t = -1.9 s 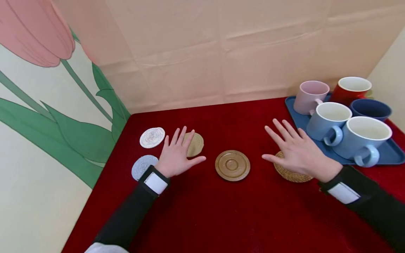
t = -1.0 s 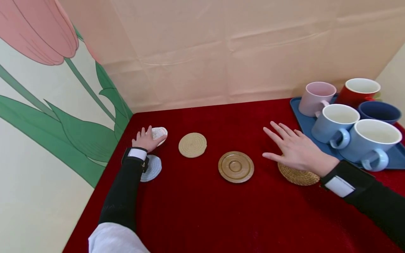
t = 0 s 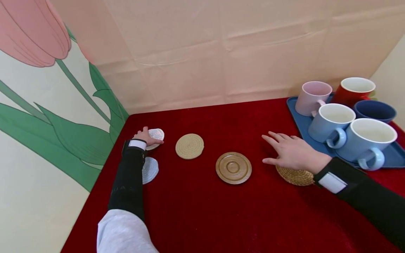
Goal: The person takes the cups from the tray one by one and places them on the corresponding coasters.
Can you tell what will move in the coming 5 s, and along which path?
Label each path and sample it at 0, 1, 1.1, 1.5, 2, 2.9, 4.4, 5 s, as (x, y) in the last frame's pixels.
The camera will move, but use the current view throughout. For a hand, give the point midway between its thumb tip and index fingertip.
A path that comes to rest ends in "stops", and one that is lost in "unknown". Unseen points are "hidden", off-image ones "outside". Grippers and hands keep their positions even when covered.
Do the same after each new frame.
white speckled coaster: (152, 138) (160, 136) (160, 136) (163, 135) (167, 133) (176, 130) stops

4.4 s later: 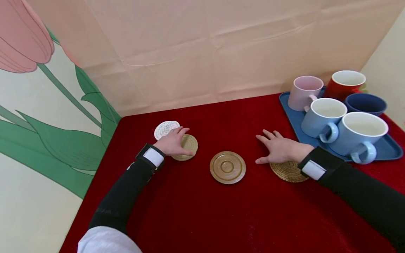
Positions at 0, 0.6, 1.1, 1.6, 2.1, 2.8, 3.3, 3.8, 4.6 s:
beige rope coaster: (184, 148) (183, 148) (183, 148) (184, 148) (188, 146) (195, 140) (198, 137) (202, 134) (205, 130)
left hand: (201, 140) (204, 146) (203, 146) (203, 145) (207, 143) (214, 137) (217, 134) (221, 131) (223, 127)

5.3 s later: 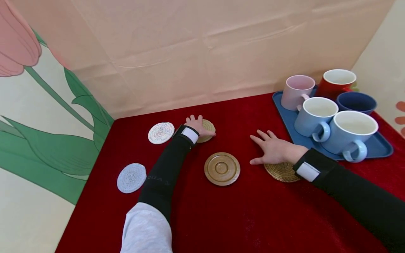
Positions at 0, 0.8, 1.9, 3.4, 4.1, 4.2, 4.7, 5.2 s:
left hand: (218, 125) (217, 128) (214, 123) (215, 127) (214, 125) (214, 125) (203, 141) unknown

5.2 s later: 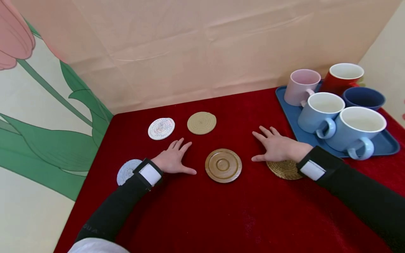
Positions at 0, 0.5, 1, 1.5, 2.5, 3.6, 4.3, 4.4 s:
woven rattan coaster: (286, 164) (286, 164) (287, 164) (283, 161) (266, 142) (254, 128) (250, 121) hidden
right hand: (262, 146) (274, 158) (287, 167) (285, 163) (269, 145) (258, 130) (254, 123) unknown

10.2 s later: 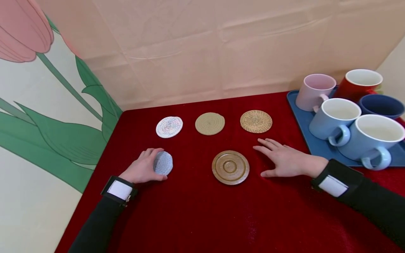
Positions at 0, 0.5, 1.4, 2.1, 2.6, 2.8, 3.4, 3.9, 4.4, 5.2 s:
round wooden coaster: (230, 167) (230, 167) (230, 167) (230, 167) (230, 167) (230, 167) (230, 167) (230, 168) (227, 168) (216, 164)
left hand: (175, 163) (182, 163) (181, 164) (181, 164) (191, 156) (208, 155) (246, 169) (248, 170) (244, 170) (234, 166)

